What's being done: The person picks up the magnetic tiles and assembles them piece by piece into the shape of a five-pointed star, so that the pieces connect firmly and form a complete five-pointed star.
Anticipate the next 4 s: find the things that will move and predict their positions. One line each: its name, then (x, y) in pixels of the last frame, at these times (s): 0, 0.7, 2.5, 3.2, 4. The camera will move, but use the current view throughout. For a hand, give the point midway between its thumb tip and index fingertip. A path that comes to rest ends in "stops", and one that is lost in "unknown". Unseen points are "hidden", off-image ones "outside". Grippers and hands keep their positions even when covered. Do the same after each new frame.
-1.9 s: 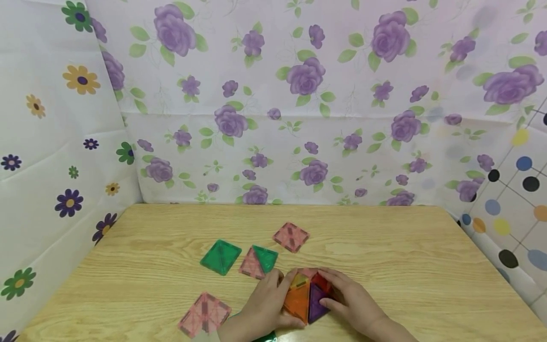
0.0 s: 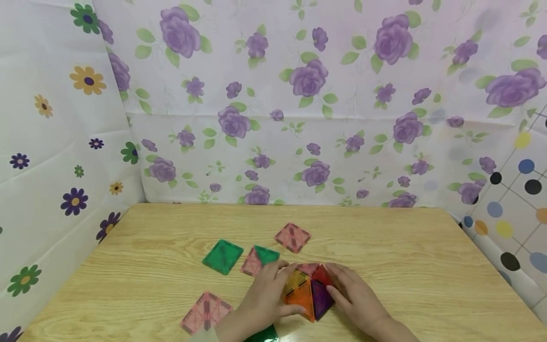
green magnetic tile pair: (262, 333) (255, 326) (263, 326) (267, 324) (284, 317)
left hand: (299, 283) (263, 303) (256, 318) (261, 317) (273, 314)

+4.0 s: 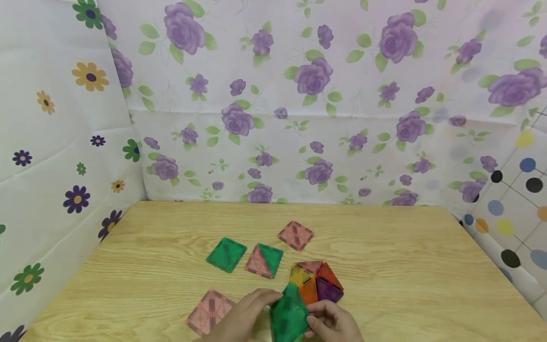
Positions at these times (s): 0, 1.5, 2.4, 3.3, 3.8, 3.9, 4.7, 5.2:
green magnetic tile pair: (290, 314) (305, 300) (305, 304) stops
left hand: (279, 311) (295, 298) (295, 301) (283, 238) (289, 230) (289, 231) (290, 240) (292, 239)
right hand: (299, 308) (312, 306) (314, 300) (320, 244) (312, 222) (311, 222) (304, 232) (306, 230)

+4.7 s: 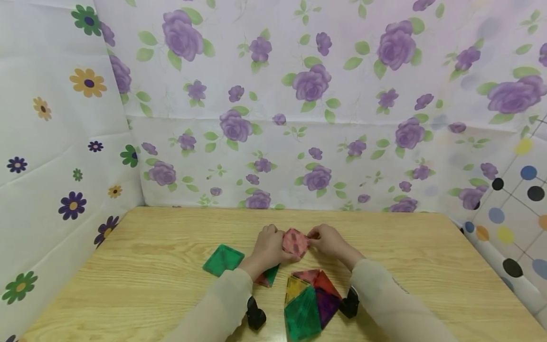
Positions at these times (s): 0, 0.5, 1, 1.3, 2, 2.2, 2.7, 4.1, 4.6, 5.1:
pink magnetic tile pair: (295, 244) (296, 244) (298, 244) (300, 246) (301, 255) (303, 257) (304, 264) (300, 277) stops
left hand: (288, 247) (290, 245) (291, 241) (287, 235) (287, 243) (289, 247) (291, 251) (270, 239) (264, 246) (256, 257)
right hand: (303, 238) (305, 236) (308, 236) (309, 238) (311, 247) (311, 251) (308, 253) (299, 230) (275, 239) (262, 250)

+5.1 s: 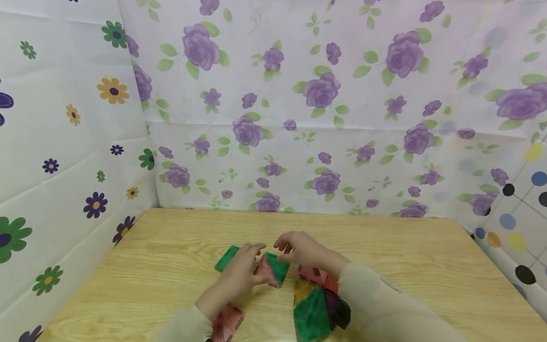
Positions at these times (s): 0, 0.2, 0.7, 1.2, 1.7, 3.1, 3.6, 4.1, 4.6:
pink and green magnetic tile pair: (272, 270) (272, 269) (272, 270) (272, 271) (274, 270) (287, 276) (290, 284) stops
left hand: (266, 258) (265, 261) (265, 271) (266, 272) (267, 267) (269, 273) (273, 283) (275, 287) (275, 289)
right hand: (273, 251) (272, 253) (273, 259) (272, 257) (273, 253) (279, 257) (277, 266) (275, 268) (275, 272)

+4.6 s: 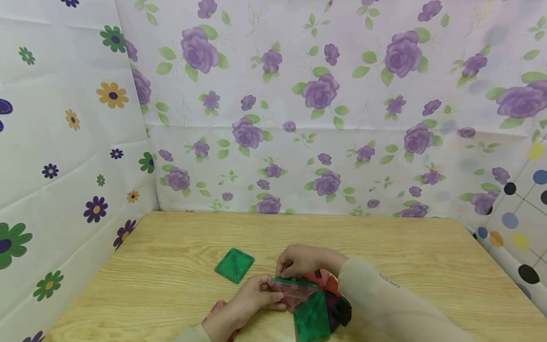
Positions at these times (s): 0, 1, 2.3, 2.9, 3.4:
left hand: (277, 291) (267, 275) (239, 291) (220, 305) (220, 326)
right hand: (276, 274) (281, 256) (245, 315) (232, 320) (235, 322)

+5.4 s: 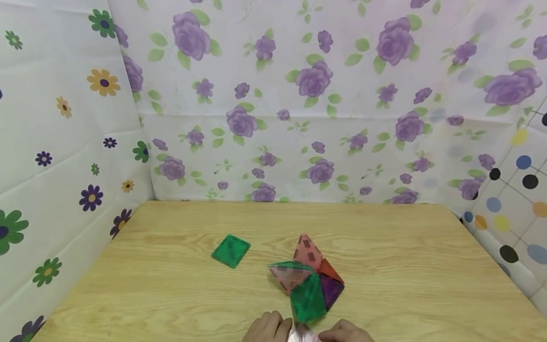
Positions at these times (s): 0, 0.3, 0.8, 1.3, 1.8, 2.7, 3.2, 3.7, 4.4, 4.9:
pink magnetic tile pair: (302, 334) (302, 336) (297, 336) (297, 337) (306, 326) (324, 264) (333, 254) (338, 255) (336, 259) (336, 261)
left hand: (293, 329) (293, 323) (289, 328) (290, 331) (297, 306) (314, 243) (328, 236) (337, 237) (337, 243) (338, 247)
right hand: (314, 339) (314, 340) outside (311, 340) (322, 316) (336, 258) (341, 253) (344, 259) (343, 264) (340, 268)

